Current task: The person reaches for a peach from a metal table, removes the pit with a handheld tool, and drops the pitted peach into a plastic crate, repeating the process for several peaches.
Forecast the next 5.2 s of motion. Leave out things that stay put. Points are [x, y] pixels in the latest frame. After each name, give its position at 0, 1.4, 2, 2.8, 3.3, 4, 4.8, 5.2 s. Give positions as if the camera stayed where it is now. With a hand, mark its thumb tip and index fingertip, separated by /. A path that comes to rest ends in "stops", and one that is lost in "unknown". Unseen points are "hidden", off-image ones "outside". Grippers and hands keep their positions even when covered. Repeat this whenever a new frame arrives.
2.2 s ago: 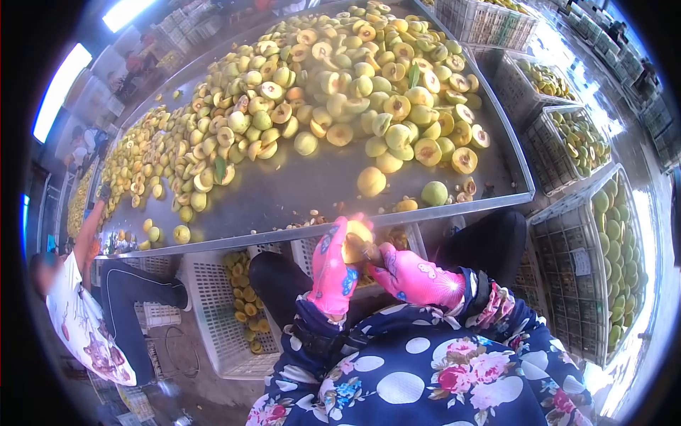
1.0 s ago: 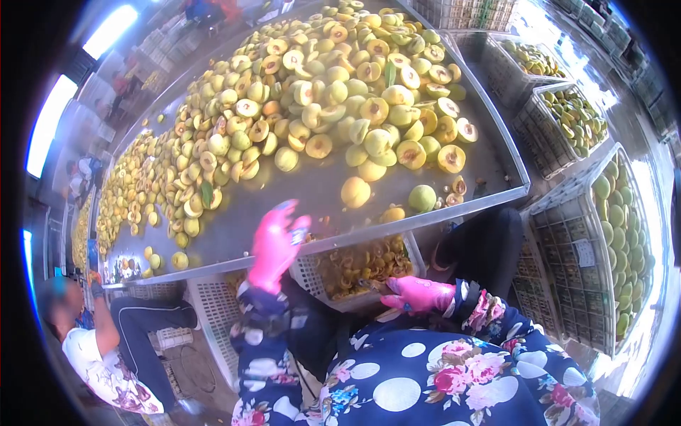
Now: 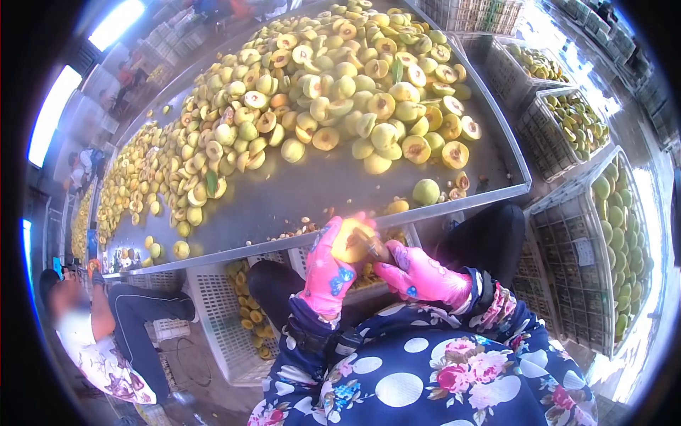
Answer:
wooden-handled pitting tool: [377, 249] [364, 277] [396, 260] [373, 238] [370, 244] [365, 263] [383, 261] [357, 234]
yellow peach half: [352, 241] [282, 256] hidden hidden hidden hidden hidden hidden
yellow peach half: [362, 148] [362, 148] [363, 144] [349, 227] [356, 236] [336, 235] hidden hidden
yellow-green peach half: [293, 150] [293, 150] [293, 150] [293, 150] [293, 150] [293, 150] [297, 149] [308, 210]
left hand: [334, 221]/[361, 216] [267, 243]/[273, 234] [369, 150]/[353, 133] [331, 208]/[351, 202] [339, 216]/[354, 213] [312, 221]/[331, 215] [302, 151]/[295, 141] [286, 192]/[314, 186]
right hand: [379, 270]/[381, 264] [375, 294]/[378, 295] [399, 272]/[405, 266] [373, 260]/[378, 249] [375, 266]/[378, 256] [379, 279]/[375, 294] [383, 274]/[391, 271] [360, 254]/[364, 249]

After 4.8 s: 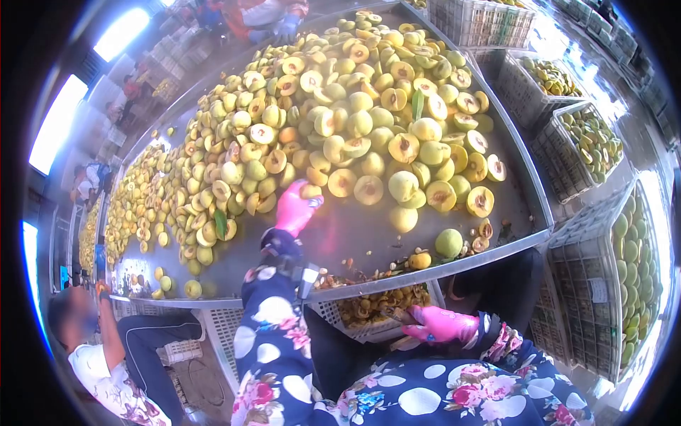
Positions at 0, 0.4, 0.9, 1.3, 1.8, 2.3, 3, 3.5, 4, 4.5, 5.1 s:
wooden-handled pitting tool: [404, 316] [382, 304] [397, 301] [412, 302] [422, 300] [396, 330] [391, 310] [386, 309] [388, 321] [401, 335] [422, 320]
yellow-green peach half: [311, 194] [329, 275] [364, 306] [384, 319] [374, 318] [371, 318] [372, 308] [368, 305] [368, 314] [349, 319] [408, 318]
left hand: [317, 197]/[308, 183] [304, 258]/[334, 249] [342, 302]/[359, 272] [401, 339]/[378, 284] [355, 315]/[370, 290] [347, 309]/[362, 287] [373, 299]/[367, 288] [371, 295]/[365, 289] [357, 303]/[361, 290] [327, 313]/[336, 301] [402, 305]/[406, 291]
right hand: [405, 331]/[412, 324] [386, 326]/[388, 316] [391, 325]/[386, 307] [404, 330]/[394, 295] [412, 325]/[405, 303] [400, 355]/[400, 338] [399, 330]/[397, 317] [395, 323]/[393, 311] [390, 339]/[392, 322] [390, 358]/[397, 336] [413, 338]/[423, 309]

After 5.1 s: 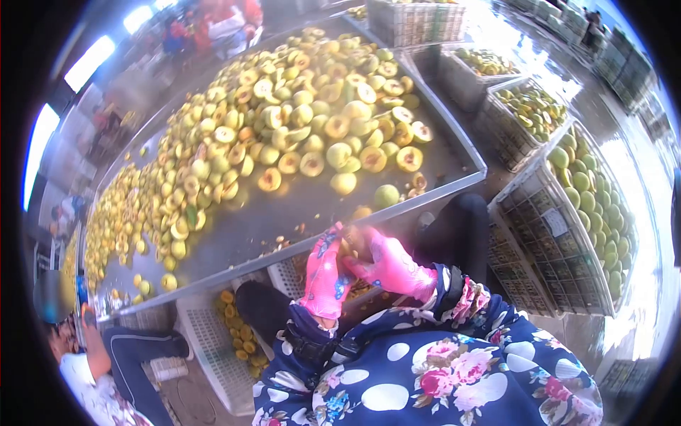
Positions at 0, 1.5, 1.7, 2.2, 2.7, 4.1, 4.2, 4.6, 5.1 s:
wooden-handled pitting tool: [358, 243] [483, 203] [468, 204] [376, 217] [361, 239] [336, 274] [336, 274] [339, 281] [343, 285]
yellow peach half: hidden [342, 174] [324, 179] [358, 237] [347, 252] [317, 269] [319, 269] [324, 266] [331, 275]
bunch of peach halves: [317, 155] [322, 218] [299, 217] stops
left hand: [337, 231]/[341, 222] [348, 183]/[345, 162] [339, 191]/[321, 160] [368, 255]/[345, 211] [339, 257]/[335, 245] [290, 253]/[309, 245] [293, 252]/[311, 246] [309, 247]/[321, 246] [322, 255]/[324, 252]
right hand: [352, 259]/[357, 234] [474, 211]/[470, 210] [459, 213]/[455, 212] [369, 233]/[360, 225] [348, 260]/[346, 242] [341, 293]/[344, 279] [342, 294]/[347, 282] [347, 297]/[351, 291] [345, 301]/[352, 297]

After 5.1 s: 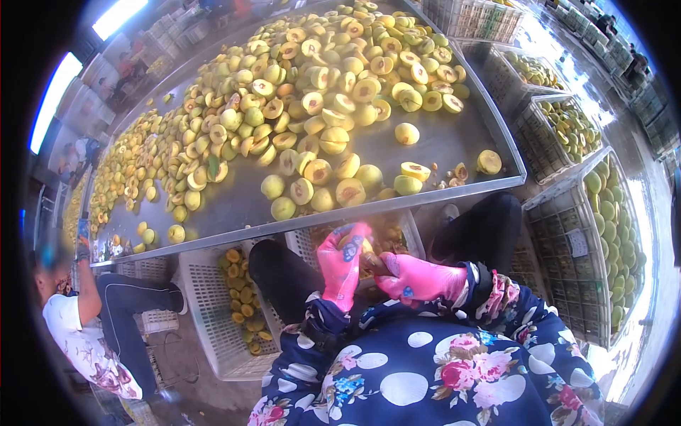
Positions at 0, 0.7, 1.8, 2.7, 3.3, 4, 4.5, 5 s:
wooden-handled pitting tool: [377, 264] [379, 267] [347, 238] [355, 249] [365, 245] [371, 221] [364, 253] [360, 248]
yellow-green peach half: [272, 186] [272, 186] [314, 229] [339, 242] [335, 239] [340, 241] [338, 247] [345, 243]
left hand: [359, 228]/[361, 226] [225, 234]/[221, 231] [283, 207]/[322, 202] [324, 224]/[341, 219] [316, 227]/[335, 217] [319, 233]/[337, 220] [317, 228]/[335, 217] [330, 228]/[336, 217]
right hand: [377, 281]/[383, 278] [385, 280]/[389, 274] [353, 260]/[357, 245] [367, 270]/[370, 262] [361, 262]/[366, 251] [370, 245]/[372, 225] [366, 271]/[374, 259] [366, 269]/[371, 263]

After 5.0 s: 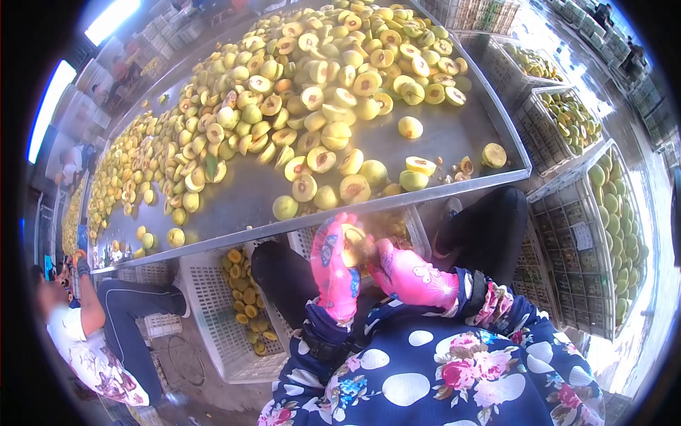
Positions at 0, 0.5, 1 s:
wooden-handled pitting tool: [368, 247] [363, 254] [362, 260]
left hand: [337, 228]/[343, 216] [342, 226]/[344, 224] [348, 232]/[353, 230]
right hand: [375, 270]/[380, 263] [375, 275]/[363, 243] [372, 279]/[370, 282]

